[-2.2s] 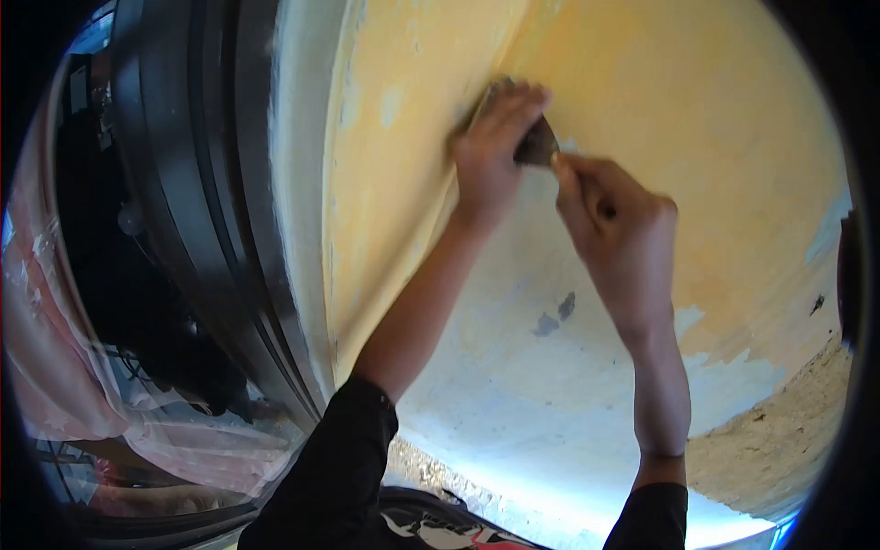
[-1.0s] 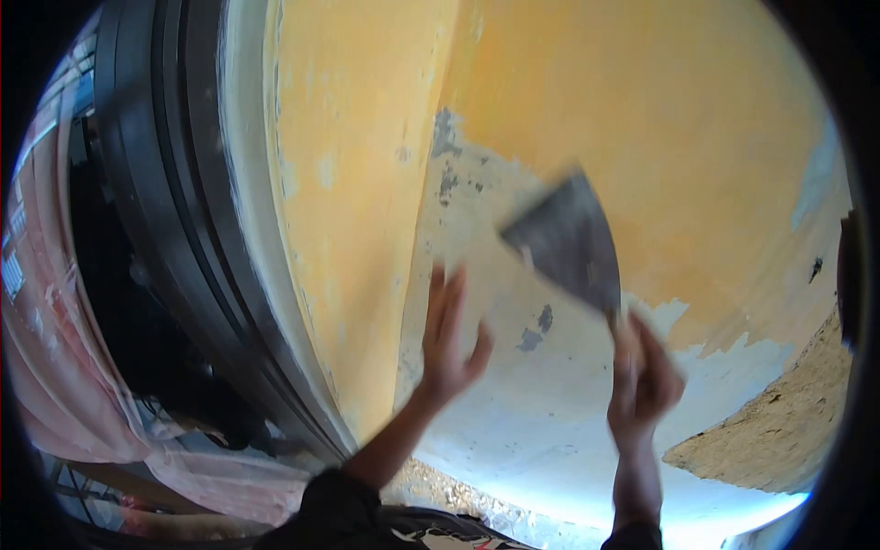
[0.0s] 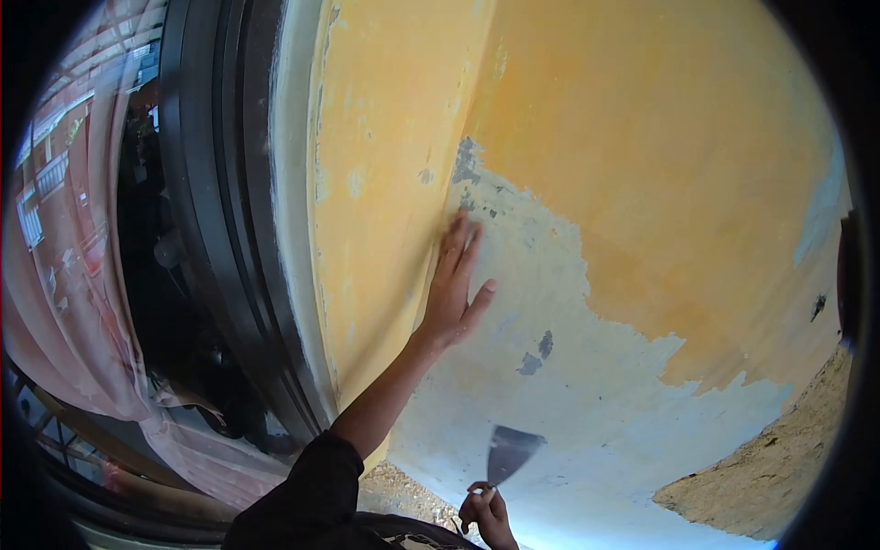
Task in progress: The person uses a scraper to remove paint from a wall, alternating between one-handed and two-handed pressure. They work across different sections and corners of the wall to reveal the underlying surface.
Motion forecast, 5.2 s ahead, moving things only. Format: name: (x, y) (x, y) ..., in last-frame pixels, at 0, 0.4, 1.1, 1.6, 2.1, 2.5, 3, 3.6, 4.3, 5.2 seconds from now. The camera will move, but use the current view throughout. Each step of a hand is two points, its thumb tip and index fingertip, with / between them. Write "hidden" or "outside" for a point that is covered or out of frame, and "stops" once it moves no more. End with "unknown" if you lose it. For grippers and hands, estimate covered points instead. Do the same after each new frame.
metal paint scraper: (505, 465) (461, 406) (456, 288) (464, 268) (474, 251) (485, 221) (504, 228) (498, 228) (496, 208) (502, 220)
left hand: (497, 279)/(474, 224) (435, 391)/(464, 396) (447, 289)/(457, 312) (459, 271)/(464, 299) (464, 244)/(473, 278) (479, 220)/(486, 251) (491, 214)/(491, 250) (489, 213)/(490, 247) stops
right hand: (478, 495)/(473, 487) (448, 442)/(440, 439) (444, 327)/(436, 330) (450, 309)/(438, 317) (446, 296)/(435, 312) (463, 266)/(448, 284) (474, 260)/(457, 272) (468, 259)/(452, 280) stops

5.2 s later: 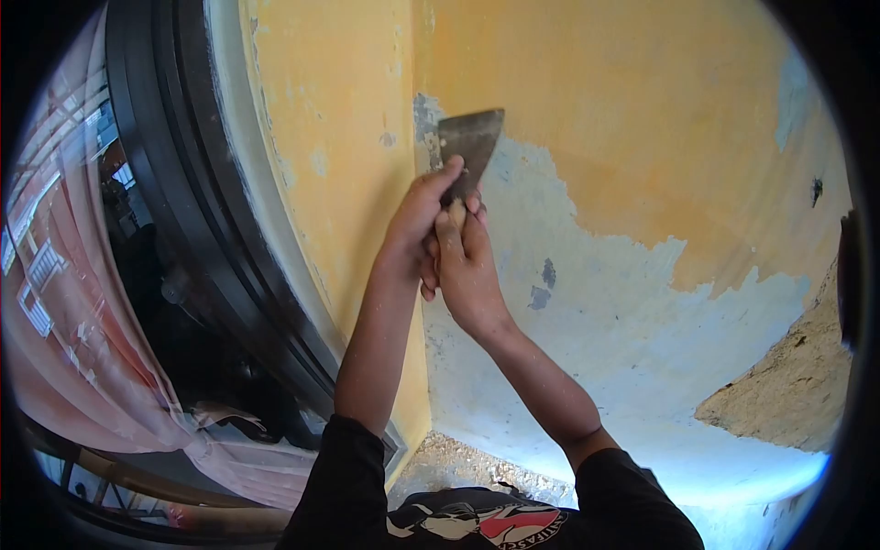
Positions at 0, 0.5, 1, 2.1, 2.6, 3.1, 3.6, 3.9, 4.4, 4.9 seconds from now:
metal paint scraper: (466, 161) (520, 358) (546, 412) (697, 380) (707, 372) (719, 352) (728, 350) (728, 347) (704, 358) (713, 325)
left hand: (450, 154)/(467, 188) (349, 228)/(386, 201) (574, 261)/(601, 240) (606, 332)/(620, 350) (720, 373)/(709, 377) (727, 352)/(721, 362) (735, 353)/(728, 362) (734, 352)/(726, 362) (714, 351)/(709, 360) (720, 326)/(716, 339)
right hand: (440, 210)/(435, 223) (510, 395)/(507, 400) (547, 438)/(537, 447) (694, 417)/(672, 420) (703, 411)/(686, 421) (715, 397)/(701, 405) (724, 397)/(711, 408) (724, 396)/(713, 403) (705, 397)/(691, 405) (715, 378)/(697, 388)

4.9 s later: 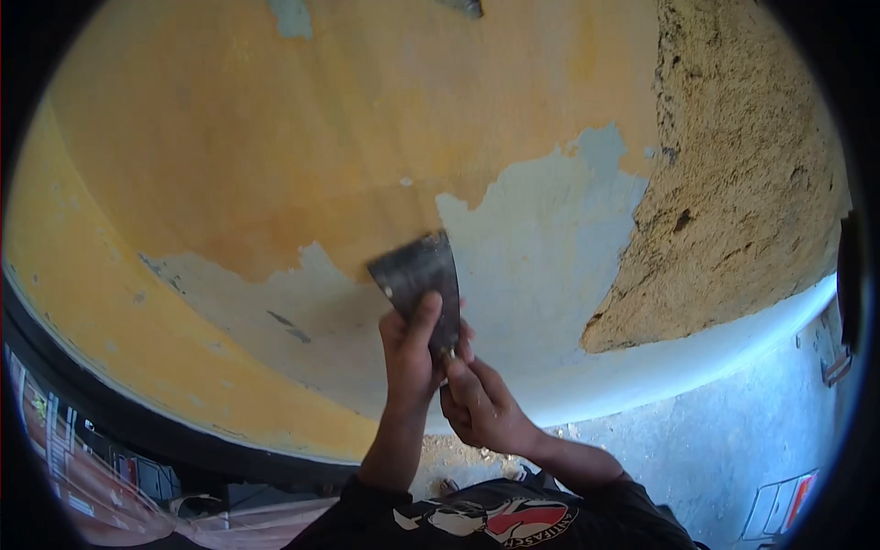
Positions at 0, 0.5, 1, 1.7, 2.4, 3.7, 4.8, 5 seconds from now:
metal paint scraper: (428, 301) (423, 314) (421, 285) (429, 294) (451, 280) (472, 274) (511, 239) (524, 268)
left hand: (432, 300)/(457, 309) (422, 303)/(444, 310) (425, 277)/(449, 280) (433, 281)/(454, 292) (457, 269)/(473, 270) (481, 255)/(499, 267) (521, 223)/(539, 241) (536, 235)/(549, 253)
right hand: (458, 369)/(441, 386) (438, 377)/(426, 390) (445, 353)/(431, 375) (450, 362)/(432, 381) (477, 347)/(456, 370) (502, 338)/(478, 370) (548, 313)/(512, 343) (555, 332)/(520, 361)

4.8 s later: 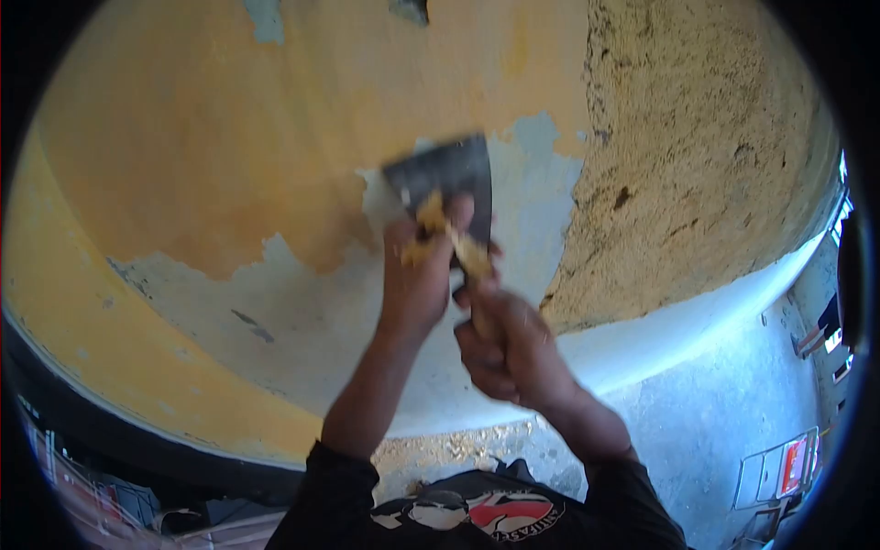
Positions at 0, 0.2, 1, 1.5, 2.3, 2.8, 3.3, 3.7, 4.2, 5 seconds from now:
metal paint scraper: (454, 214) (467, 240) (465, 322) (420, 375) (312, 327) (302, 305) (301, 319) (287, 304) (271, 284) (295, 314)
left hand: (462, 200)/(480, 217) (476, 210)/(491, 228) (473, 337)/(483, 328) (399, 429)/(404, 409) (305, 305)/(327, 319) (297, 293)/(319, 307) (294, 295)/(315, 314) (277, 282)/(302, 299) (266, 267)/(289, 284) (288, 289)/(310, 304)
right hand: (493, 277)/(462, 308) (500, 294)/(471, 324) (491, 381)/(480, 398) (443, 407)/(440, 424) (325, 372)/(317, 388) (313, 363)/(306, 382) (310, 366)/(306, 387) (298, 355)/(292, 374) (287, 340)/(283, 363) (309, 360)/(304, 381)

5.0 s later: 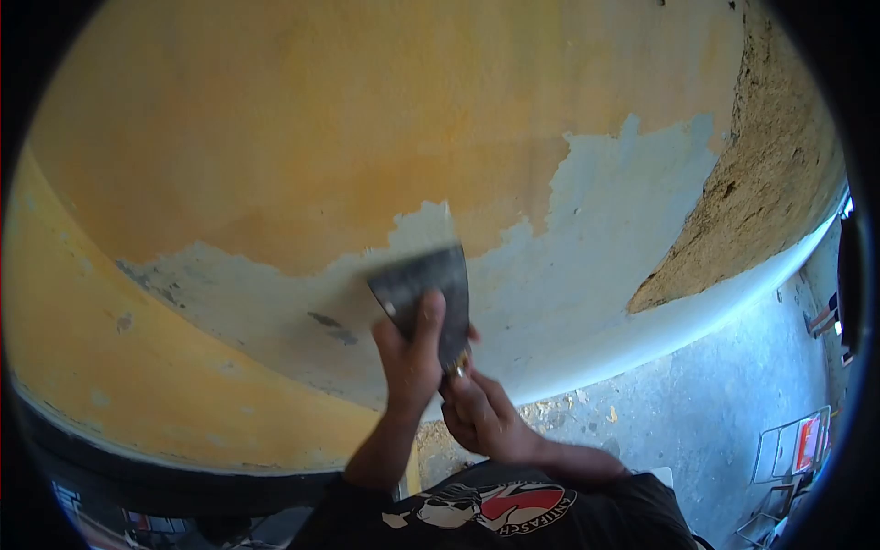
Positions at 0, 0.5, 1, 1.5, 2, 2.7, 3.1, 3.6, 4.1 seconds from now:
metal paint scraper: (435, 315) (446, 316) (443, 288) (463, 325) (461, 301) (456, 312) (465, 298) (471, 292) (479, 310)
left hand: (434, 284)/(453, 300) (448, 290)/(461, 304) (450, 265)/(463, 279) (466, 294)/(479, 311) (467, 281)/(478, 299) (460, 285)/(473, 303) (476, 278)/(485, 298) (481, 270)/(493, 290) (484, 279)/(494, 296)
right hand: (457, 373)/(448, 399) (468, 371)/(459, 397) (470, 359)/(463, 391) (484, 376)/(477, 403) (488, 360)/(477, 389) (476, 369)/(466, 392) (486, 363)/(479, 391) (495, 356)/(487, 388) (499, 360)/(490, 388)

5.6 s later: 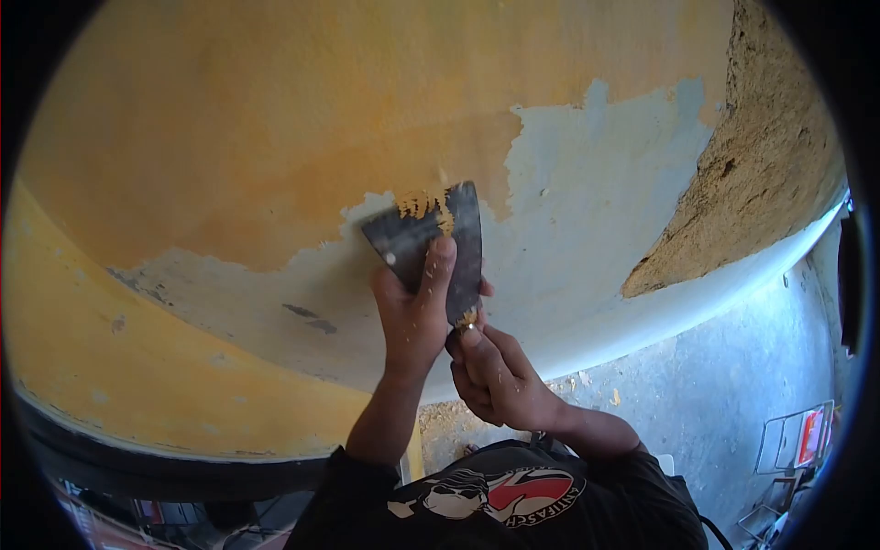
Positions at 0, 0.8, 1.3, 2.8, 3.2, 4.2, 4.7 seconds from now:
metal paint scraper: (439, 263) (448, 252) (464, 277) (419, 247) (417, 264) (413, 264) (425, 295)
left hand: (446, 245)/(465, 271) (462, 237)/(474, 258) (466, 241)/(477, 258) (427, 228)/(446, 252) (420, 235)/(448, 262) (418, 244)/(438, 268) (421, 259)/(441, 273)
right hand: (468, 338)/(460, 370) (488, 335)/(473, 365) (494, 343)/(476, 369) (458, 340)/(452, 378) (448, 339)/(439, 369) (448, 341)/(438, 374) (450, 354)/(441, 382)

